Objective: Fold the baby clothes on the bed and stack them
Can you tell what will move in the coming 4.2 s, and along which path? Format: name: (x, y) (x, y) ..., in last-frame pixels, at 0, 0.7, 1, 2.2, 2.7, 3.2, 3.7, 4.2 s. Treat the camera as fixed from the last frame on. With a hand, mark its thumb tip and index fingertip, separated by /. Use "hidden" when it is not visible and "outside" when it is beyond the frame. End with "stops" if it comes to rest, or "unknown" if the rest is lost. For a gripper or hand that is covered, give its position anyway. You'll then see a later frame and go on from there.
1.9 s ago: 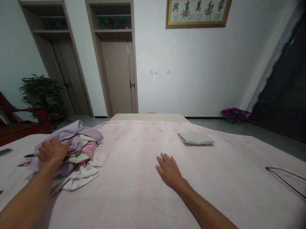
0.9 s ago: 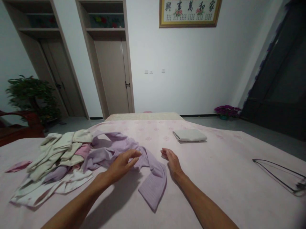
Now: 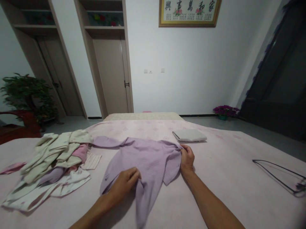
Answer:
lilac long-sleeved baby shirt: (144, 164) (147, 165) (139, 165) (139, 173) (141, 155) (157, 165) (152, 180) (153, 180)
left hand: (138, 173)/(137, 182) (130, 168)/(132, 169) (134, 160)/(137, 160) (149, 132)/(154, 135) unknown
right hand: (182, 150)/(180, 146) (179, 148)/(178, 144) (151, 178)/(145, 171) (142, 158)/(137, 153) (182, 132)/(186, 132) (200, 126)/(203, 124) (194, 159)/(195, 154) (214, 151)/(208, 147)

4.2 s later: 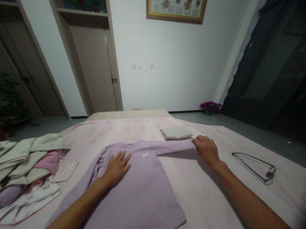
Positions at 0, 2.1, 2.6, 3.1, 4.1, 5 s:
lilac long-sleeved baby shirt: (136, 184) (137, 176) (137, 176) (138, 174) (139, 171) (138, 175)
left hand: (129, 165)/(130, 155) (129, 164)/(133, 157) (129, 164)/(133, 157) (129, 163)/(132, 157) (139, 134)/(138, 134) (162, 158)/(163, 149)

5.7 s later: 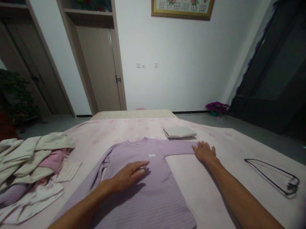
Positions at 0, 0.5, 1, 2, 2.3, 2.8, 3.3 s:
lilac long-sleeved baby shirt: (141, 183) (141, 183) (141, 183) (137, 184) (136, 184) stops
pile of cream, pink and white baby clothes: (30, 167) (2, 179) outside outside outside outside outside
left hand: (142, 171)/(148, 163) (65, 173)/(76, 164) (45, 187)/(58, 179) (55, 166)/(59, 162) (60, 161)/(63, 159) (121, 163)/(120, 154) (117, 160)/(116, 152)
right hand: (193, 146)/(198, 142) (149, 170)/(149, 157) (150, 170)/(150, 158) (150, 170)/(150, 159) (150, 170)/(150, 159) (138, 213)/(129, 190) outside

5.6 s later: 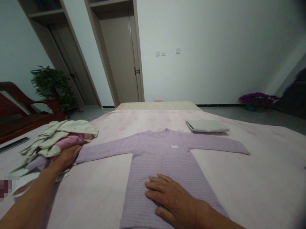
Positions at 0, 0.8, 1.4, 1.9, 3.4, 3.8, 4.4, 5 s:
lilac long-sleeved baby shirt: (160, 170) (161, 170) (162, 168) (161, 165) (160, 164) (160, 164) (159, 163) (163, 164)
left hand: (83, 149)/(83, 150) (92, 147)/(93, 143) (157, 145)/(155, 137) (132, 135)/(130, 136) (96, 140)/(93, 144) (97, 143)/(94, 145) (93, 137)/(94, 135) (148, 140)/(145, 133)
right hand: (158, 215)/(145, 197) (158, 214)/(144, 197) (165, 165)/(159, 154) (176, 128)/(177, 128) (172, 139)/(173, 133) (172, 139)/(173, 133) (172, 138)/(172, 133) (183, 137)/(181, 133)

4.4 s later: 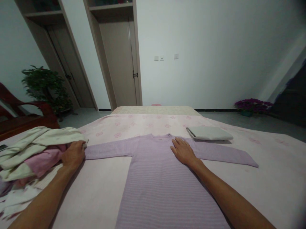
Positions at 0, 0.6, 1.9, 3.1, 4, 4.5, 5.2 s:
left hand: (83, 146)/(85, 142) (146, 148)/(143, 141) (146, 148)/(143, 141) (98, 150)/(95, 145) (150, 175)/(149, 161) (151, 173)/(149, 160) outside
right hand: (172, 147)/(173, 141) (184, 146)/(182, 141) (222, 146)/(219, 145) unknown

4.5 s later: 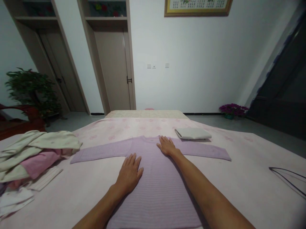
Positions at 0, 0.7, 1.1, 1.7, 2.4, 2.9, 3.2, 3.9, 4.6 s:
left hand: (142, 168)/(140, 158) outside/(155, 223) (154, 218)/(154, 221) (153, 210)/(156, 212) (156, 215)/(156, 215) outside/(158, 225) (155, 222)/(158, 223) (151, 225)/(156, 228) outside/(165, 227)
right hand: (158, 143)/(160, 137) (177, 208)/(173, 201) (190, 228)/(175, 214) (190, 195)/(183, 199) (180, 221)/(182, 227) outside (192, 216)/(184, 209) (201, 217)/(193, 223) (181, 184)/(180, 184)

